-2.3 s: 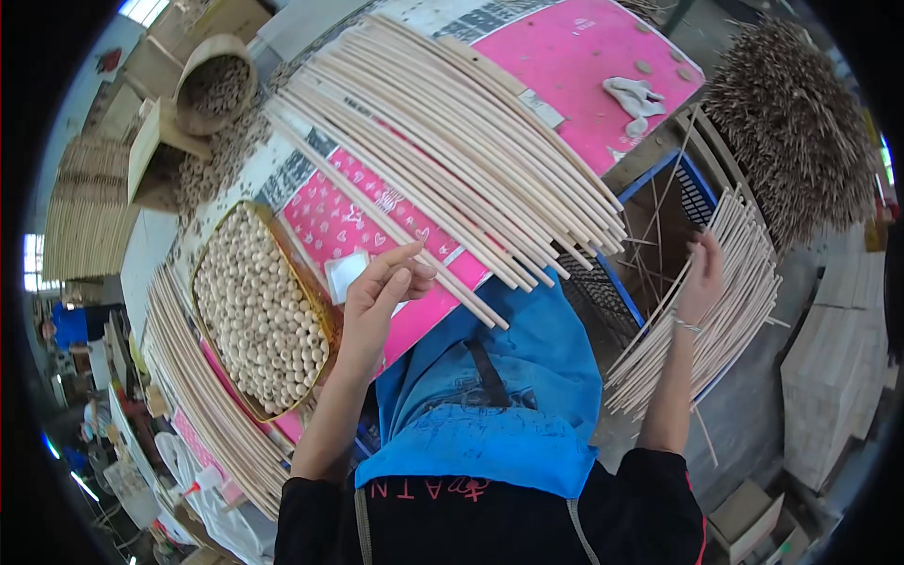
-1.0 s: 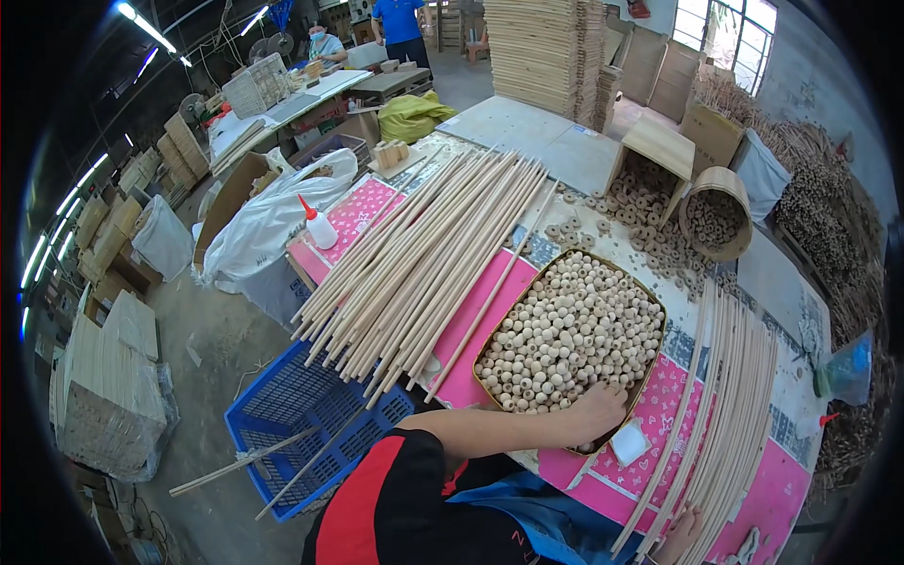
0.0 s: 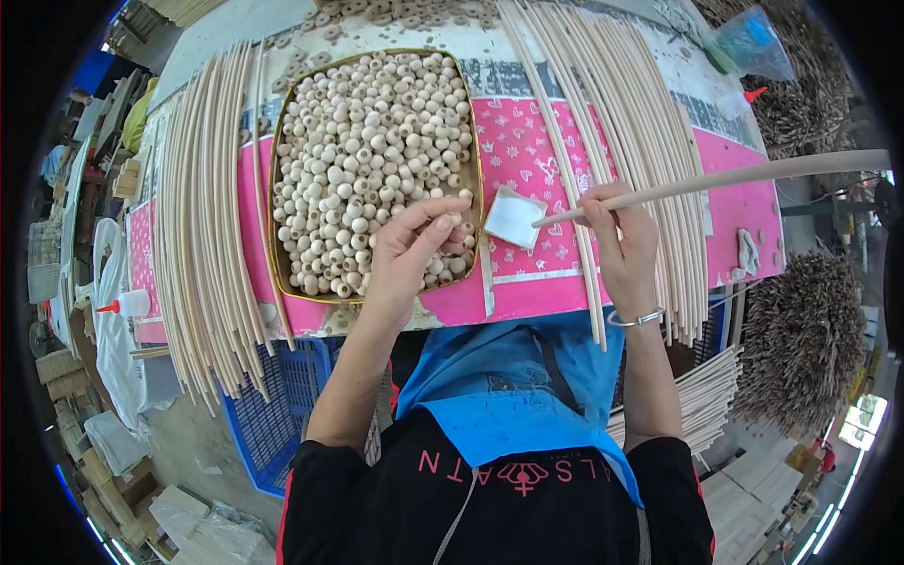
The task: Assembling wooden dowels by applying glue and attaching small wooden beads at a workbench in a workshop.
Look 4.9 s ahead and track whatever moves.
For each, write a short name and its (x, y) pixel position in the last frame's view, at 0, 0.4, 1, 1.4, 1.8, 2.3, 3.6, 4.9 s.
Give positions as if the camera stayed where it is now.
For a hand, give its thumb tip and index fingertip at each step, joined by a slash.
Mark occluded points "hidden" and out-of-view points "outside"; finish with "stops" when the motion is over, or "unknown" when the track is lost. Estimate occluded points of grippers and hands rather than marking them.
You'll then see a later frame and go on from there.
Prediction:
long wooden dowel: (713, 179) (675, 172) (713, 221) (701, 223) (691, 224) (690, 204) (721, 207) (711, 265)
round wooden bead: (455, 219) (454, 228) (487, 210) (513, 210) (507, 214) (472, 207) (512, 207) (513, 214)
left hand: (445, 220)/(464, 204) (455, 230)/(459, 212) (480, 211)/(488, 198) (502, 209)/(515, 196) (495, 214)/(507, 198) (461, 208)/(475, 190) (509, 207)/(516, 191) (502, 211)/(513, 196)
right hand: (588, 204)/(588, 201) (554, 205)/(557, 204) (671, 204)/(645, 202) (686, 215)/(657, 208) (689, 218)/(663, 212) (655, 194)/(632, 194) (711, 197)/(681, 191) (665, 251)/(640, 236)

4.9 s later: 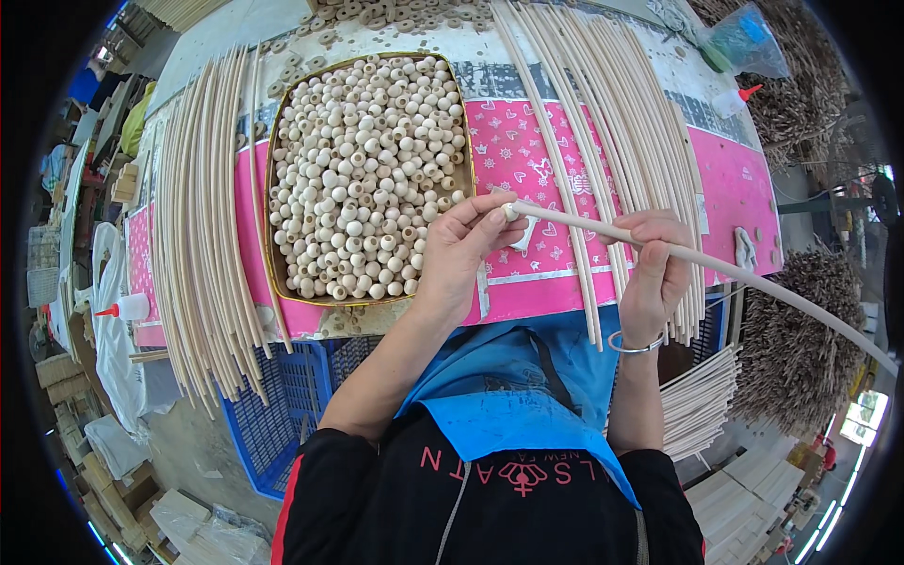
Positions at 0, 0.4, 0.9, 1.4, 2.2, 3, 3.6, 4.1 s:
long wooden dowel: (706, 260) (698, 279) (594, 252) (538, 210) (690, 376) hidden hidden hidden
round wooden bead: (510, 212) (517, 207) (459, 153) (395, 112) (775, 301) hidden hidden hidden
long wooden dowel: hidden hidden hidden hidden hidden (588, 174) (686, 173) (646, 142)
left hand: (498, 209)/(510, 194) (508, 202)/(522, 185) (489, 167)/(471, 128) (383, 105)/(413, 95) (544, 190)/(551, 163) (508, 247)/(521, 222) (447, 203)/(451, 188) (463, 198)/(468, 183)
right hand: (660, 245)/(635, 232) (671, 265)/(648, 244) (645, 321)/(662, 290) (633, 321)/(636, 307) (665, 394)/(658, 390) (615, 261)/(622, 257) (622, 213)/(622, 209) (538, 201)/(542, 198)

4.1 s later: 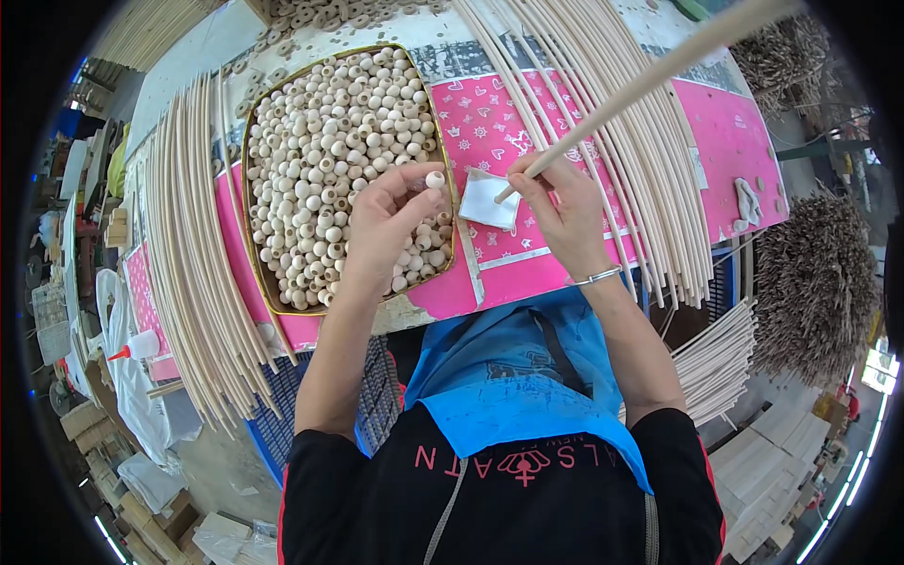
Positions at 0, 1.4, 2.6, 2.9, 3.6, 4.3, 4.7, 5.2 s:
long wooden dowel: (621, 99) (694, 202) (659, 315) (676, 338) (675, 320) (692, 330) hidden hidden
round wooden bead: (435, 179) (490, 195) (545, 89) hidden hidden (738, 271) hidden hidden
left hand: (436, 187)/(441, 170) (488, 202)/(497, 180) (546, 58)/(555, 79) (768, 180)/(732, 121) (658, 270)/(654, 247) (605, 251)/(610, 233) (576, 243)/(575, 221) (458, 210)/(470, 184)
right hand: (515, 179)/(519, 174) (642, 194)/(618, 184) (657, 351)/(668, 342) (666, 370)/(660, 363) (640, 341)/(641, 339) (647, 389)/(661, 379) (663, 414)/(674, 413) (707, 362)/(719, 356)

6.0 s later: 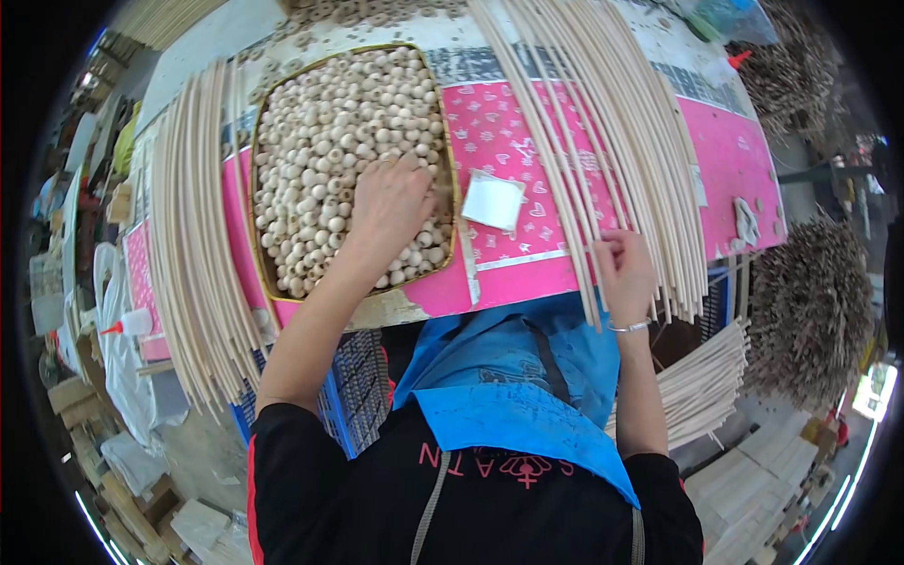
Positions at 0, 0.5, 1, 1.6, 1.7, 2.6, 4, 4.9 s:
long wooden dowel: (588, 148) (644, 162) (627, 102) (686, 147) (690, 156) (686, 205) (238, 247) outside
round wooden bead: hidden (432, 189) (445, 215) (468, 198) (475, 194) (497, 207) (122, 341) hidden
left hand: (429, 195)/(420, 191) (432, 199)/(436, 180) (441, 221)/(447, 206) (465, 206)/(469, 186) (470, 199)/(476, 185) (496, 211)/(500, 202) (116, 344)/(117, 314) (180, 249)/(174, 217)
right hand: (603, 243)/(613, 239) (643, 218)/(634, 210) (527, 174)/(531, 168) (604, 156)/(598, 151) (632, 154)/(622, 149) (637, 201)/(618, 192) (479, 184)/(467, 171) (693, 176)/(669, 157)

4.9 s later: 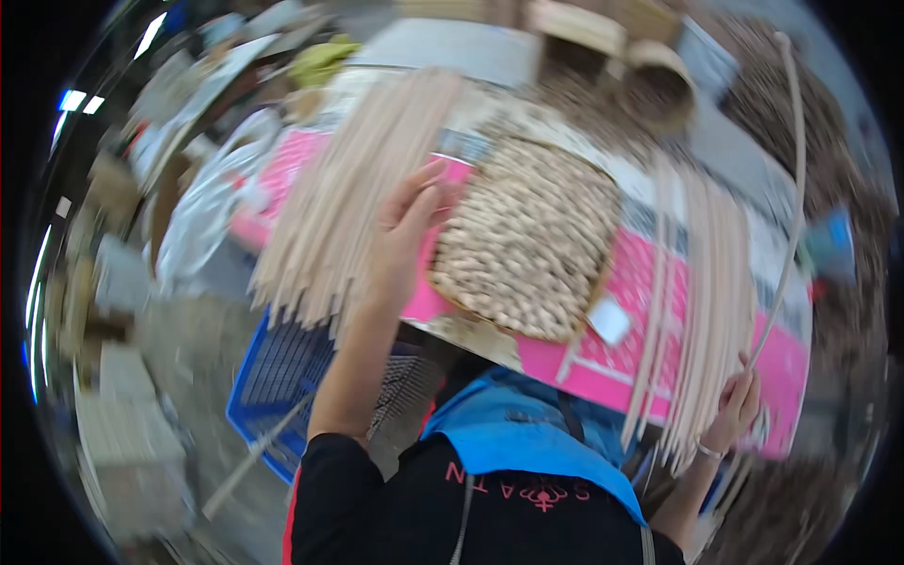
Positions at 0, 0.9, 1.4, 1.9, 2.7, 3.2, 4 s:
long wooden dowel: (794, 240) outside hidden hidden hidden hidden hidden
long wooden dowel: (670, 297) (670, 297) (670, 297) (683, 305) (704, 318) (743, 327) (756, 367)
left hand: (437, 191)/(441, 166) (537, 199)/(544, 171) (554, 209)/(547, 187) (511, 210)/(529, 193) (603, 323)/(609, 318) (592, 323)/(600, 315) (619, 321)/(624, 313)
right hand: (750, 373)/(741, 355) outside outside (699, 491)/(708, 485) (684, 397)/(687, 393) (662, 322)/(664, 322) (716, 344)/(710, 340)

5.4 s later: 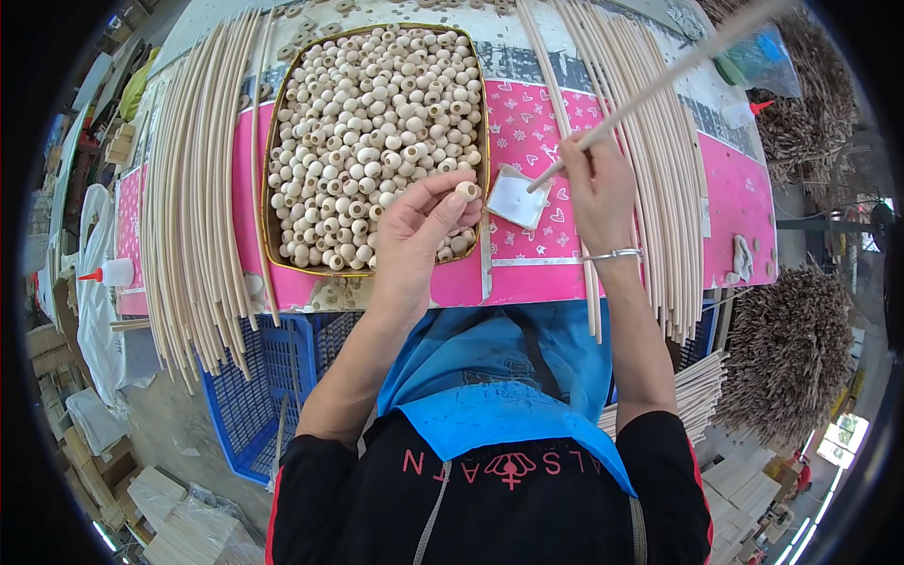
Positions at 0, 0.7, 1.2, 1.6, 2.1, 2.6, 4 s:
long wooden dowel: (643, 95) (723, 155) (732, 183) (719, 182) (713, 192) (703, 260) (631, 378)
round wooden bead: (468, 191) (495, 189) (536, 197) (537, 200) (530, 201) (544, 181) (725, 350)
left hand: (459, 193)/(472, 177) (488, 191)/(498, 175) (528, 196)/(538, 186) (528, 198)/(541, 188) (522, 200)/(535, 190) (544, 185)/(549, 168) (681, 290)/(681, 280)
right hand: (565, 145)/(570, 149) (665, 150)/(646, 150) (701, 172)/(675, 170) (683, 174)/(657, 173) (664, 182)/(643, 182) (666, 229)/(654, 217) (637, 380)/(638, 379)

